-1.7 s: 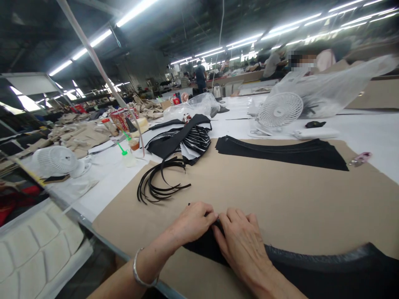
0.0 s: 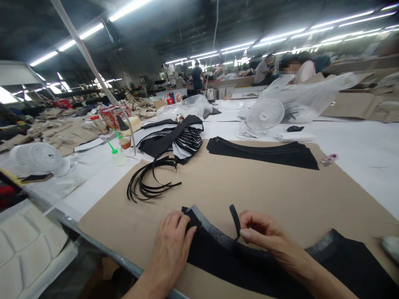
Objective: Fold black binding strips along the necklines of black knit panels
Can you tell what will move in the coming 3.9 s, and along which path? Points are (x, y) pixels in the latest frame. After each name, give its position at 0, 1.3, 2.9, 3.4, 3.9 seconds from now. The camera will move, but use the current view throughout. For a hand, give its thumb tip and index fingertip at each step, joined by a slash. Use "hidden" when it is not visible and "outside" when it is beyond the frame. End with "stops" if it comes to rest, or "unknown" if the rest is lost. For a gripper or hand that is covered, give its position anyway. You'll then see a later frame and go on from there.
black knit panel: (265, 270) (274, 273) (253, 267) (250, 265) (246, 263)
black binding strip: (262, 253) (259, 256) (244, 253) (241, 253) (237, 252)
left hand: (194, 229)/(196, 226) (205, 218)/(199, 223) (193, 217)/(192, 214) (187, 232)/(197, 222) (189, 230)/(198, 224)
right hand: (241, 229)/(245, 236) (237, 257)/(226, 252) unknown

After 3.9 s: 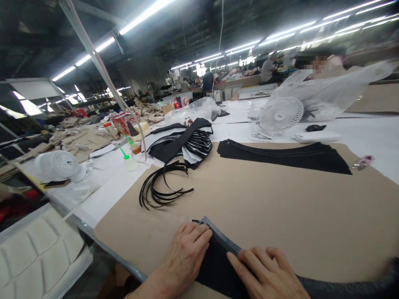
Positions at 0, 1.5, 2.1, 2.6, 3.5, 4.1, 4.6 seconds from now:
black knit panel: (277, 289) (277, 285) (274, 284) (263, 278) (219, 270) (214, 264) (212, 266)
left hand: (205, 244)/(215, 237) (204, 222)/(209, 227) (198, 220)/(205, 225) (194, 231)/(204, 229) (190, 230)/(201, 228) (190, 232)/(198, 229) (190, 233)/(197, 231)
right hand: (244, 269)/(230, 259) (219, 236)/(210, 234) (221, 246)/(210, 238) (219, 239)/(206, 227) (209, 224)/(205, 227) (213, 220)/(212, 226) (207, 223)/(203, 226)

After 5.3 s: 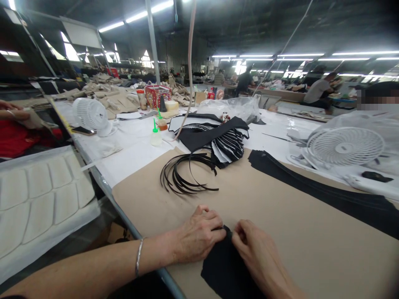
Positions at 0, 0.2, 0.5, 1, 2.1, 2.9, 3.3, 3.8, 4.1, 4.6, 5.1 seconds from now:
black knit panel: (240, 281) (241, 280) (239, 281) (234, 279) (241, 284) outside outside outside outside outside outside
left hand: (216, 235)/(223, 237) (217, 236)/(222, 237) (218, 237)/(221, 238) (218, 239)/(219, 240) (223, 223)/(234, 220) (227, 220)/(229, 226) (224, 222)/(231, 228) (222, 221)/(231, 225) (225, 221)/(230, 228) (225, 221)/(230, 228) (228, 222)/(227, 227)
right hand: (238, 234)/(237, 240) (241, 230)/(241, 238) (234, 232)/(230, 234) (235, 228)/(227, 230) (240, 245)/(231, 235) (243, 249)/(232, 233) (243, 250)/(232, 232) (240, 253)/(232, 234) stops

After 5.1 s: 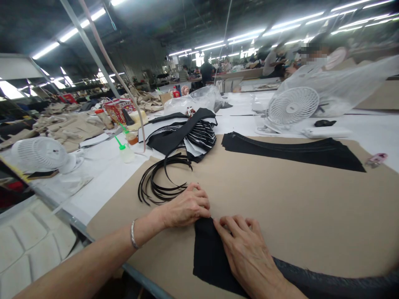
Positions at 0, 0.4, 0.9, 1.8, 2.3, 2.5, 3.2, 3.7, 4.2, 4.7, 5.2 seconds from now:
black knit panel: (286, 284) (286, 286) (287, 285) (291, 289) (293, 290) (294, 290) (306, 297) outside outside outside outside
black binding strip: (279, 270) (280, 271) (280, 270) (283, 273) (283, 272) (283, 272) (295, 279) hidden hidden hidden hidden
left hand: (207, 213)/(208, 219) (206, 217)/(204, 220) (199, 214)/(201, 215) (195, 217)/(208, 217) (190, 219)/(205, 217) (193, 226)/(209, 222) (207, 228)/(221, 220) (225, 245)/(239, 241) (221, 244)/(235, 249) (225, 239)/(241, 253) (223, 263)/(242, 252)
right hand: (223, 239)/(214, 225) (224, 239)/(216, 228) (225, 238)/(215, 226) (226, 238)/(214, 225) (229, 241)/(215, 223) (229, 242)/(214, 223) (231, 237)/(220, 216) (253, 256)/(244, 244) (256, 261)/(249, 257) (253, 260)/(245, 258) (255, 261)/(245, 265)

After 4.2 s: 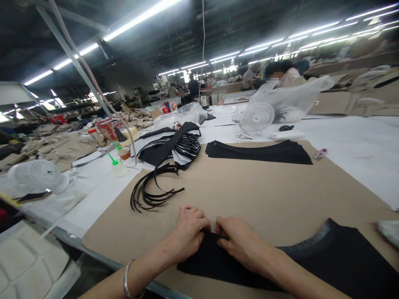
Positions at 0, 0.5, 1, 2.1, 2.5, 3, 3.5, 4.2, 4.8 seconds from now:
black knit panel: (265, 266) (266, 269) (263, 267) (273, 267) (276, 268) (280, 271) (276, 272) (277, 272) (280, 276)
left hand: (199, 233)/(210, 235) (202, 229)/(215, 238) (200, 247)/(215, 236) (203, 254)/(221, 241) (205, 258)/(227, 244) (202, 248)/(220, 247) (231, 248)/(250, 252) (228, 276)/(246, 256) (242, 275)/(256, 254)
right hand: (225, 242)/(220, 239) (224, 242)/(218, 241) (226, 243)/(219, 247) (237, 249)/(234, 256) (245, 254)/(244, 261) (250, 257)/(247, 250) (256, 258)/(255, 256) (260, 257)/(259, 267) (273, 262)/(267, 270)

